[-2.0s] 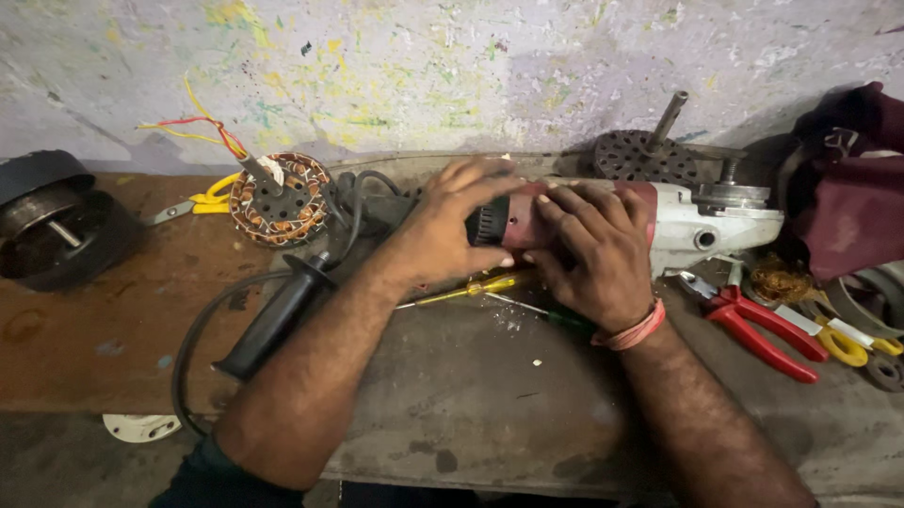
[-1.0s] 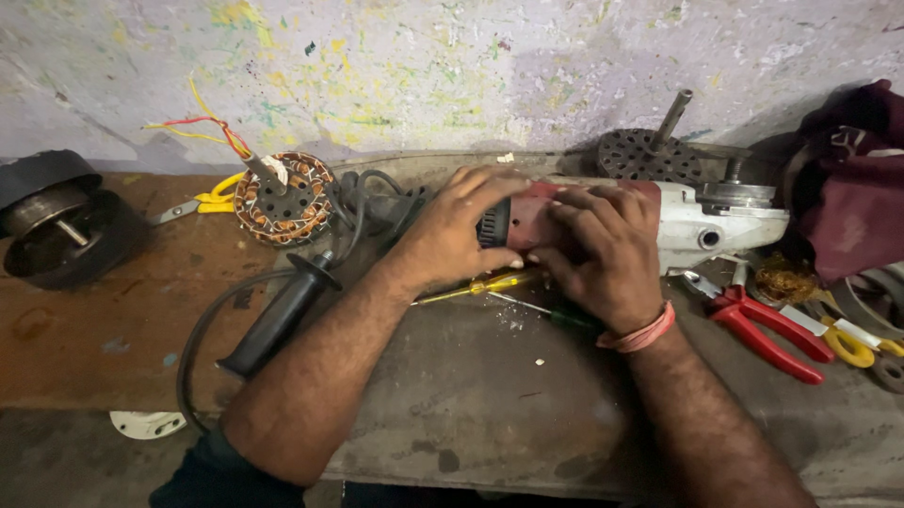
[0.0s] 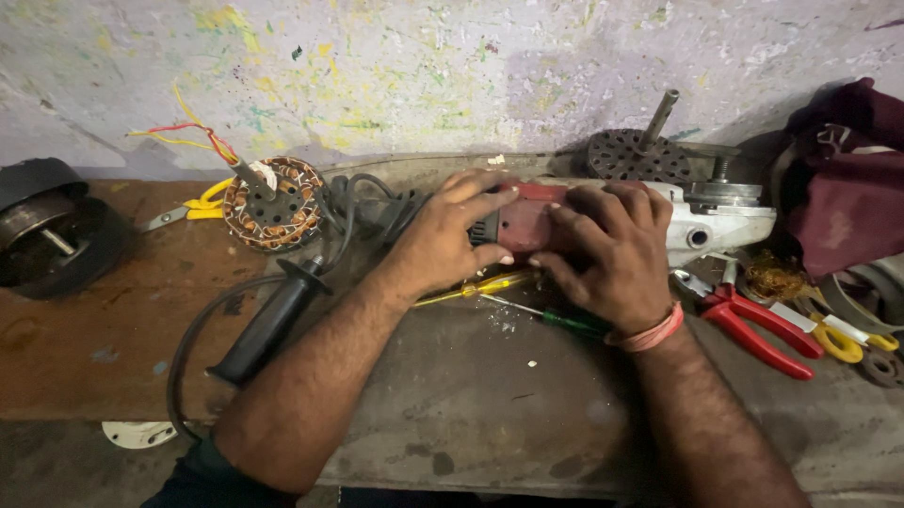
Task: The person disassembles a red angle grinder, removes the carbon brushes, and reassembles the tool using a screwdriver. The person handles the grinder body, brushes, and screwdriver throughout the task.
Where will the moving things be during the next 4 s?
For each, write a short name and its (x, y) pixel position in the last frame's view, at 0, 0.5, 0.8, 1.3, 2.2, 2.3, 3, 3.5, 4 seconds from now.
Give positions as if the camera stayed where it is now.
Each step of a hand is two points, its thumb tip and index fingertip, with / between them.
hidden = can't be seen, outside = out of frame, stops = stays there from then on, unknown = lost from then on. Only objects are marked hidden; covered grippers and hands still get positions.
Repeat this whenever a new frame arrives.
left hand: (507, 261)/(517, 192) (513, 259)/(505, 183) (515, 249)/(507, 191) (512, 217)/(507, 179) (447, 275)/(442, 269) (445, 273)/(441, 269) (475, 245)/(474, 237) (499, 232)/(500, 220) (497, 234)/(507, 215)

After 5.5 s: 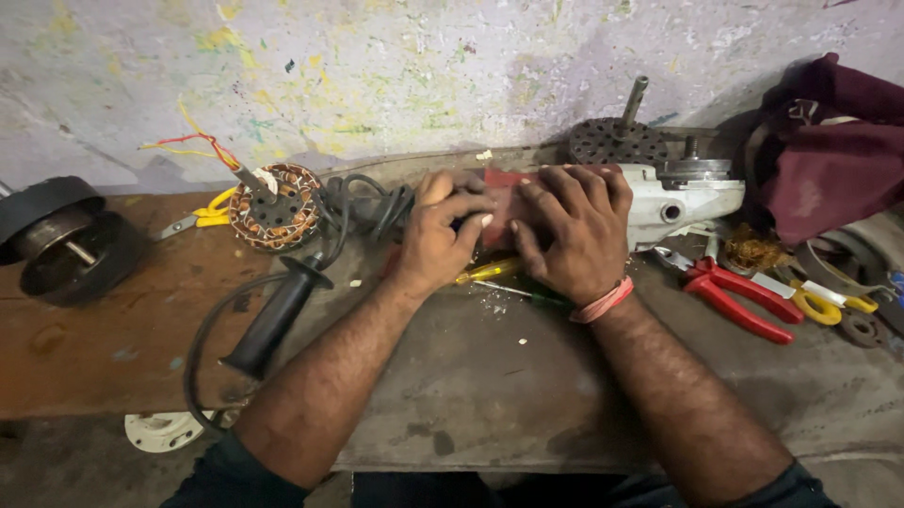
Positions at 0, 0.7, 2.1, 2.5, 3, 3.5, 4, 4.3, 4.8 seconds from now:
green-handled screwdriver: (537, 296) (537, 296) (537, 296) (537, 296) (537, 296) (600, 258) (456, 179) (454, 181) hidden
left hand: (486, 217)/(490, 202) (489, 227)/(488, 199) (481, 217)/(486, 207) (490, 215)/(482, 208) (475, 218)/(479, 201) (465, 204)/(465, 169) (473, 207)/(475, 199) (469, 209)/(482, 194) (475, 203)/(474, 202)
right hand: (516, 223)/(526, 181) (518, 223)/(526, 181) (517, 224)/(527, 181) (517, 226)/(526, 183) (564, 320)/(567, 287) (627, 261)/(634, 227) (471, 202)/(431, 155) (465, 229)/(428, 163) (467, 258)/(424, 201)

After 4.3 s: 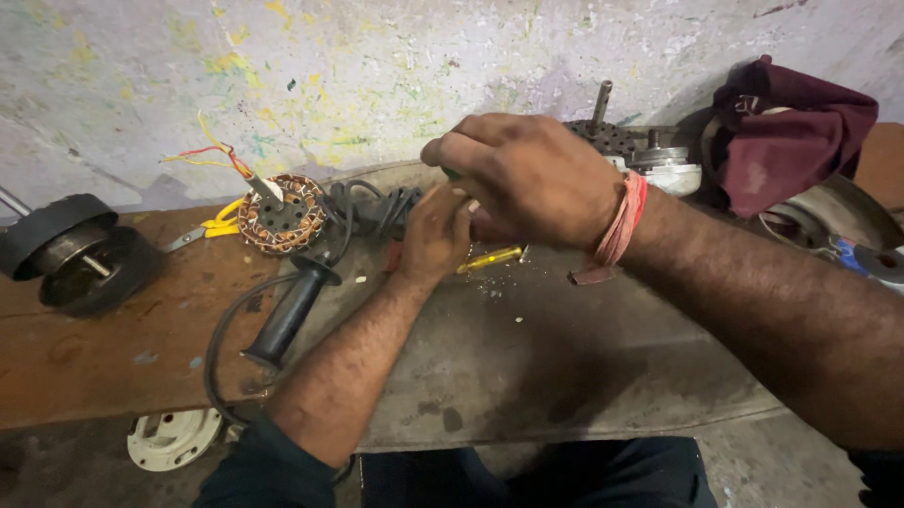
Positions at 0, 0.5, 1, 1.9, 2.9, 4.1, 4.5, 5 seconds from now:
left hand: (466, 206)/(476, 193) (470, 203)/(468, 202) (476, 206)/(473, 195) (484, 210)/(481, 188) (472, 215)/(476, 192) (480, 208)/(472, 169) (483, 207)/(473, 171) (480, 215)/(475, 164)
right hand: (467, 213)/(435, 155) (471, 234)/(434, 183) (468, 217)/(434, 178) (466, 216)/(426, 163) (472, 227)/(445, 181) (480, 226)/(431, 192) (469, 233)/(430, 187) (480, 230)/(450, 181)

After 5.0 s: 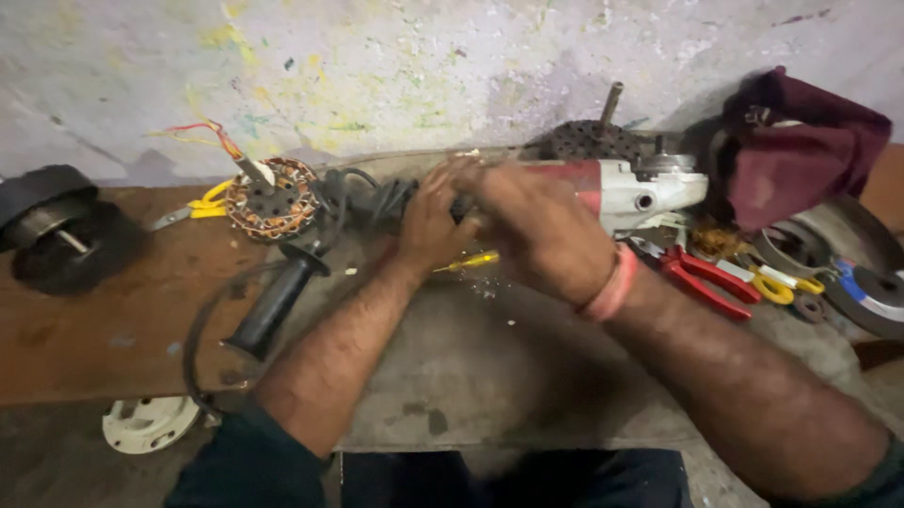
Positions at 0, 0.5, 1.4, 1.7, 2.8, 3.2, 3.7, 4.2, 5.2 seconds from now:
red angle grinder: (528, 198) (528, 206) (529, 204) (533, 203) (526, 221) (531, 217) (528, 217) (534, 218) (518, 203)
green-handled screwdriver: hidden (741, 237) (692, 255) hidden hidden hidden hidden hidden hidden
left hand: (482, 213)/(480, 160) (466, 193)/(481, 164) (462, 199)/(479, 170) (452, 191)/(465, 155) (445, 165)/(421, 135) (398, 176)/(368, 171) (418, 164)/(351, 150) (395, 145)/(374, 146) (387, 149)/(366, 148)
right hand: (484, 230)/(458, 178) (718, 288)/(712, 274) (685, 289)/(682, 266) (694, 247)/(695, 226) (672, 220)/(686, 207) (680, 203)/(673, 203) (668, 212)/(666, 207) (671, 220)/(668, 209) (626, 270)/(647, 195)

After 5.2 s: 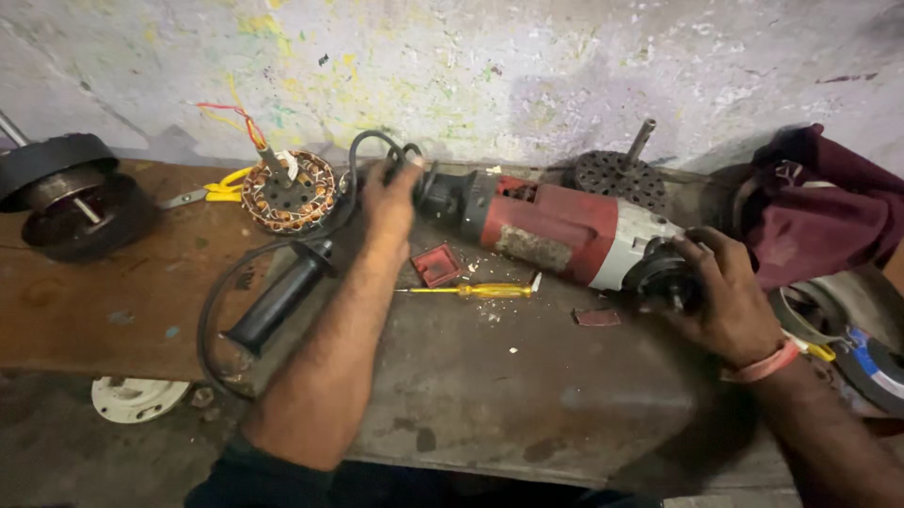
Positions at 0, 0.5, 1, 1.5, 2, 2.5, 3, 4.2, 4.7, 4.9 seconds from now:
red square brush cover: (435, 265) (435, 265) (435, 265) (435, 265) (435, 265) (450, 278) hidden hidden (398, 266) (398, 266)
left hand: (417, 158)/(395, 154) (502, 241)/(508, 156) (483, 257)/(497, 163) (490, 260)/(499, 171) (391, 188)/(392, 158) (454, 302)/(447, 273) (394, 274)/(400, 256) (451, 250)/(447, 246) (408, 261)/(398, 240) (464, 265)/(453, 239)
right hand: (647, 309)/(679, 237) (672, 284)/(698, 245) (662, 298)/(694, 244) (647, 292)/(699, 234) (639, 278)/(702, 243) (621, 296)/(645, 259) (619, 299)/(638, 271) (583, 338)/(608, 343) (600, 314)/(619, 320) (683, 289)/(713, 279)

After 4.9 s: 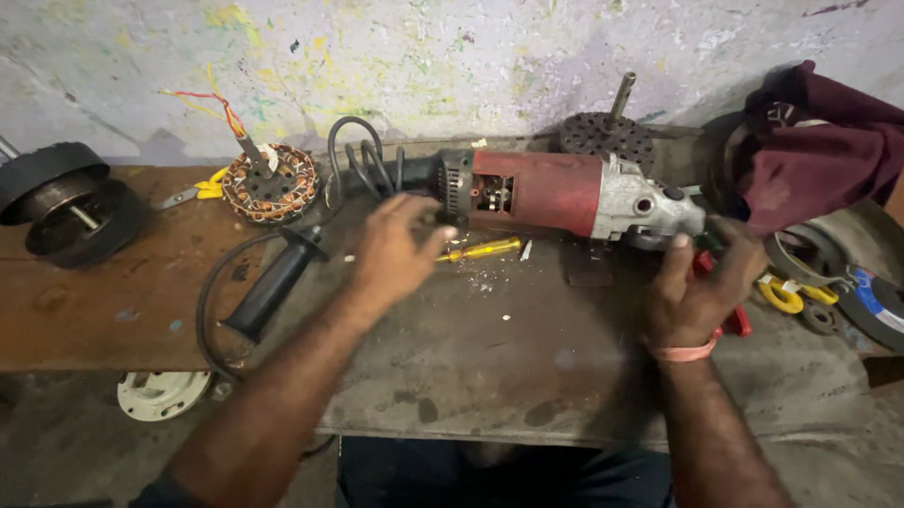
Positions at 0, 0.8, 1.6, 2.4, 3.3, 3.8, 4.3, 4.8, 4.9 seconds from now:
small carbon brush: hidden hidden hidden hidden (596, 216) (579, 207) (536, 146) (537, 153) (538, 154)
reddish-brown sandpaper strip: hidden hidden hidden (548, 173) (529, 255) hidden hidden hidden hidden
left hand: (450, 229)/(439, 204) (444, 163)/(417, 155) (527, 171)/(514, 164) (548, 162)/(551, 160) (522, 240)/(531, 225) (572, 210)/(577, 199) (529, 142)/(535, 144) (532, 167)/(542, 152) (534, 170)/(544, 159)
right hand: (672, 238)/(701, 225) (662, 233)/(695, 215) (661, 234)/(698, 212) (628, 242)/(657, 217) (599, 228)/(589, 228) (584, 220)/(582, 230) (547, 157)/(551, 139) (554, 165)/(558, 148) (554, 164)/(560, 151)

